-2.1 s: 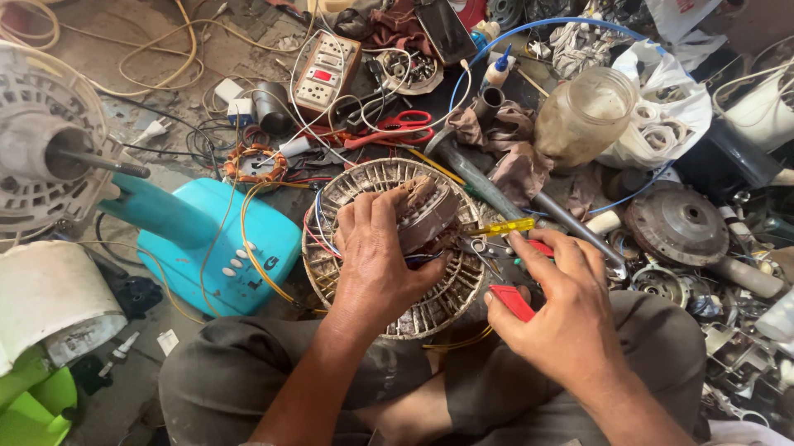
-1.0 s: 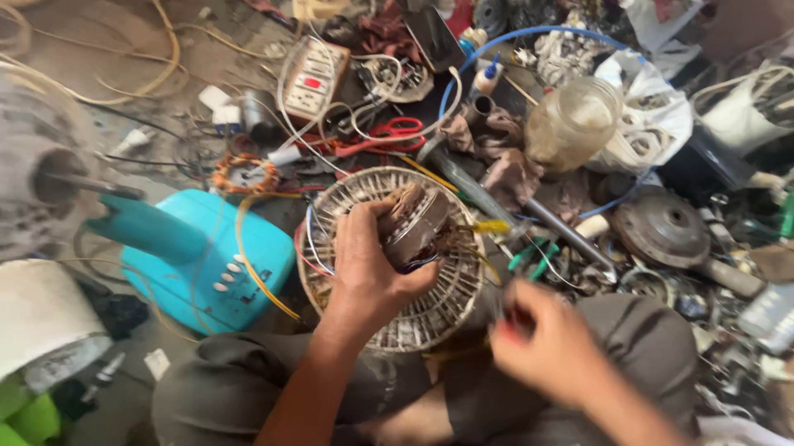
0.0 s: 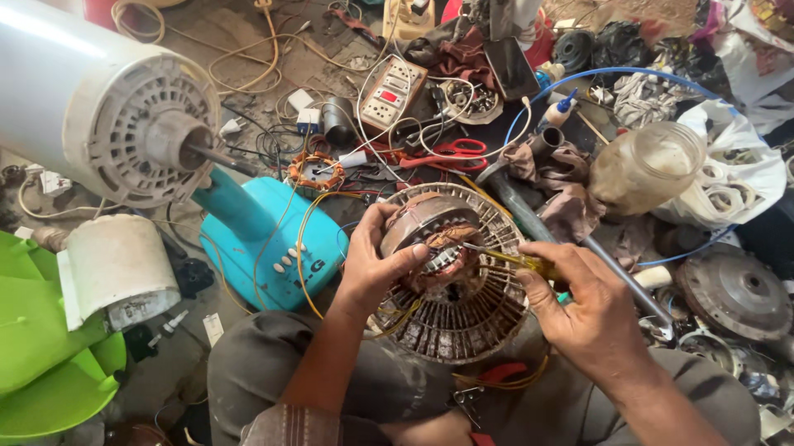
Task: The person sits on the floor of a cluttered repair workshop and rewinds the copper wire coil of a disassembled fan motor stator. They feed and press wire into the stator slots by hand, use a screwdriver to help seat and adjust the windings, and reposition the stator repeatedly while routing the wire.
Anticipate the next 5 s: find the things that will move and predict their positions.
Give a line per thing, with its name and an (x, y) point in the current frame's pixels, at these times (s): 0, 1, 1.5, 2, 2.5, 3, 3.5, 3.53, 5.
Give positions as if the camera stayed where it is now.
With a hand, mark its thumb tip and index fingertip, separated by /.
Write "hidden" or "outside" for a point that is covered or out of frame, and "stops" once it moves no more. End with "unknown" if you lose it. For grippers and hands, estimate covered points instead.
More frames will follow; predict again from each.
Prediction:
copper-wound fan motor stator: (432, 239) (399, 232) (393, 225) (392, 226) (400, 225) (409, 229) (414, 237) (416, 237) (450, 247)
yellow-handled screwdriver: (521, 260) (430, 247) (375, 262) (380, 281) (388, 270) (460, 235) (447, 246) (449, 246) (508, 209)
left hand: (422, 252)/(406, 216) (380, 238)/(383, 205) (380, 235)/(383, 204) (382, 236)/(383, 202) (388, 238)/(386, 202) (395, 244)/(385, 207) (395, 259)/(405, 197) (399, 257)/(410, 203) (443, 251)/(440, 212)
right hand: (524, 274)/(527, 245) (460, 266)/(456, 240) (424, 239)/(393, 216) (424, 254)/(407, 237) (424, 255)/(423, 240) (430, 244)/(439, 240) (427, 240)/(428, 244) (428, 240)/(428, 245) (471, 206)/(473, 200)

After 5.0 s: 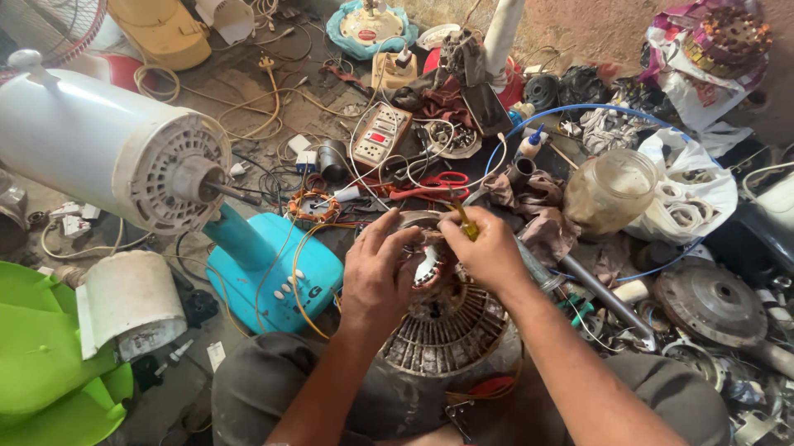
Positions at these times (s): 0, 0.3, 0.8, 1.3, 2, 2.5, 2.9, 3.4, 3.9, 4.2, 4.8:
copper-wound fan motor stator: (426, 258) (422, 257) (432, 277) (438, 290) (436, 289) (417, 327) (416, 334) stops
yellow-handled screwdriver: (465, 221) (466, 230) (486, 241) (498, 266) (476, 282) (520, 346) (484, 355) (466, 352) (481, 347) (467, 346) (492, 350)
left hand: (418, 260)/(412, 227) (414, 257)/(411, 220) (415, 242)/(416, 230) (428, 262)/(444, 241) (426, 263)/(425, 248) (392, 331)/(389, 314) (388, 343)/(390, 327) (388, 348)/(394, 331) (381, 347)/(389, 331) (383, 345)/(388, 323) (385, 345)/(393, 295)
right hand: (442, 223)/(446, 219) (430, 238)/(437, 230) (463, 246)/(454, 237) (495, 264)/(487, 253) (472, 284)/(467, 268) (503, 352)/(495, 326) (482, 367)/(469, 341) (486, 376)/(465, 342) (483, 364)/(459, 344) (460, 361)/(445, 346) (485, 365)/(465, 341)

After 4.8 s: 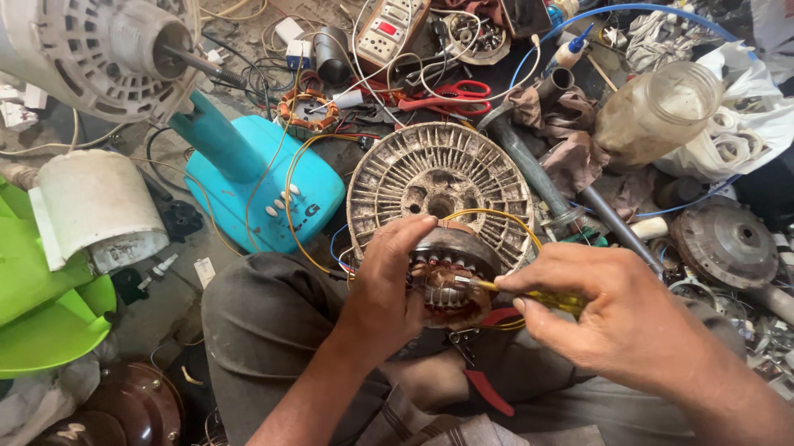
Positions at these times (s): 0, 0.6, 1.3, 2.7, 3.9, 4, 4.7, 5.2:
copper-wound fan motor stator: (449, 275) (457, 262) (456, 253) (454, 215) (449, 214) (450, 213) (478, 210) (485, 211)
yellow-handled screwdriver: (540, 296) (498, 314) (517, 225) (505, 191) (478, 170) (480, 173) (537, 222) (559, 230)
left hand: (409, 283)/(428, 228) (428, 270)/(423, 206) (422, 241)/(464, 214) (442, 177)/(433, 162) (430, 217)/(433, 197) (434, 206)/(428, 192) (476, 203)/(474, 149) (480, 204)/(462, 180)
right hand: (530, 311)/(507, 284) (477, 332)/(486, 303) (489, 235)/(480, 213) (485, 202)/(482, 179) (457, 184)/(462, 157) (459, 183)/(467, 157) (513, 226)/(523, 187) (538, 239)/(538, 199)

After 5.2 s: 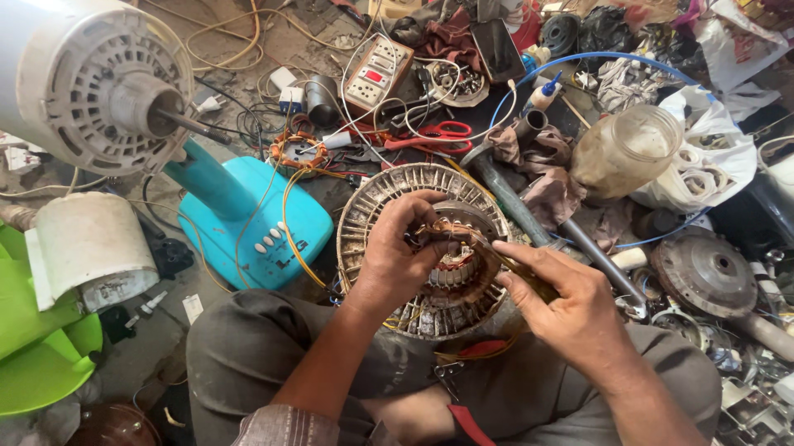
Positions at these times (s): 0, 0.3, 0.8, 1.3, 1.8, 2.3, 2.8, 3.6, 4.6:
copper-wound fan motor stator: (454, 254) (454, 254) (463, 266) (470, 279) (478, 275) (477, 271) (469, 275) (460, 246) (479, 219)
yellow-handled screwdriver: (521, 273) (519, 248) (513, 262) (519, 271) (549, 281) (564, 264) (508, 246) (587, 247) (536, 206)
left hand: (450, 246)/(431, 224) (455, 248)/(433, 227) (456, 271)/(443, 249) (464, 293)/(458, 269) (488, 302)/(467, 266) (474, 301)/(456, 260) (466, 289)/(447, 260) (445, 222)/(475, 199) (508, 255)/(508, 233)
right hand: (503, 281)/(500, 243) (500, 244)/(496, 217) (493, 276)/(484, 259) (496, 292)/(505, 282) (513, 260)/(527, 252) (524, 256)/(514, 258) (473, 251)/(484, 236) (552, 231)/(548, 239) (519, 209)/(515, 199)

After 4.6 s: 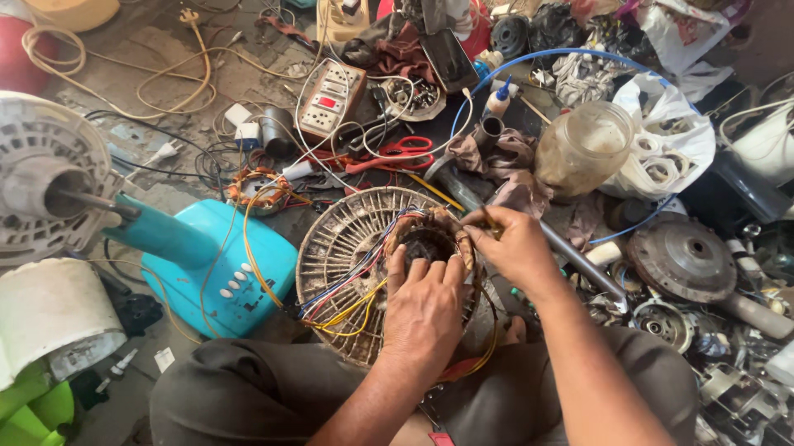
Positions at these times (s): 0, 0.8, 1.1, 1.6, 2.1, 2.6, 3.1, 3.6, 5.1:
copper-wound fan motor stator: (429, 248) (403, 264) (393, 271) (386, 277) (395, 275) (394, 276) (393, 275) (385, 279) (393, 263)
yellow-handled screwdriver: (488, 225) (459, 233) (452, 241) (454, 236) (442, 237) (436, 242) (432, 251) (404, 242) (476, 287)
left hand: (458, 284)/(456, 262) (378, 278)/(391, 265) (357, 278)/(377, 277) (345, 258)/(365, 258) (354, 255)/(363, 258) (354, 255)/(363, 258) (353, 256)/(362, 258) (351, 262)/(362, 260) (419, 301)/(408, 296)
right hand: (470, 231)/(467, 221) (433, 235)/(438, 229) (424, 242)/(427, 234) (416, 249)/(419, 248) (445, 250)/(430, 230) (448, 253)/(429, 238) (432, 259)/(441, 256) (416, 250)/(418, 240) (460, 293)/(455, 274)

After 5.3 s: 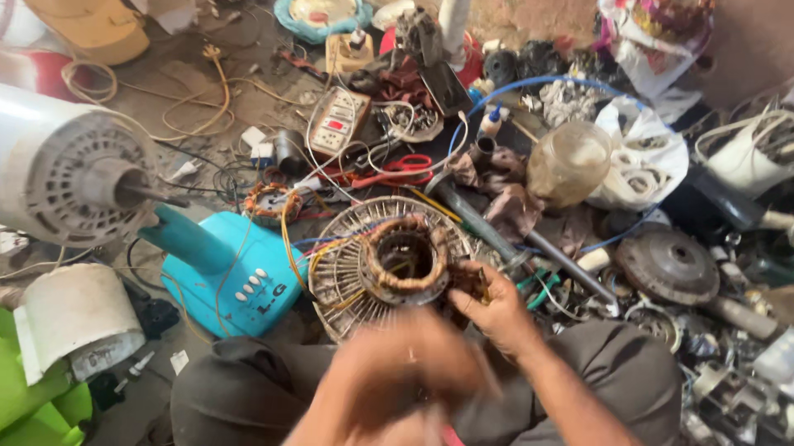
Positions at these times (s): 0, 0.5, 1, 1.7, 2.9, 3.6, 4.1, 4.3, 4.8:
copper-wound fan motor stator: (404, 260) (403, 259) (404, 259) (410, 255) (424, 255) (443, 266) (452, 277) (447, 275) (437, 272)
yellow-handled screwdriver: (478, 287) (472, 291) (476, 288) (484, 260) (486, 267) (479, 340) (480, 329) (481, 325) (482, 315)
left hand: (457, 418)/(454, 366) outside/(566, 419) (530, 411)/(562, 372) (420, 261)/(426, 248) (456, 265)/(439, 252) (426, 252)/(433, 243) (451, 284)/(453, 272) (448, 318)/(453, 295) (442, 314)/(448, 296)
right hand: (456, 295)/(456, 270) (451, 296)/(450, 269) (452, 297)/(451, 270) (453, 259)/(453, 255) (459, 270)/(458, 270) (480, 345)/(492, 335) (571, 356)/(573, 330) (520, 340)/(527, 293) (459, 305)/(467, 304)

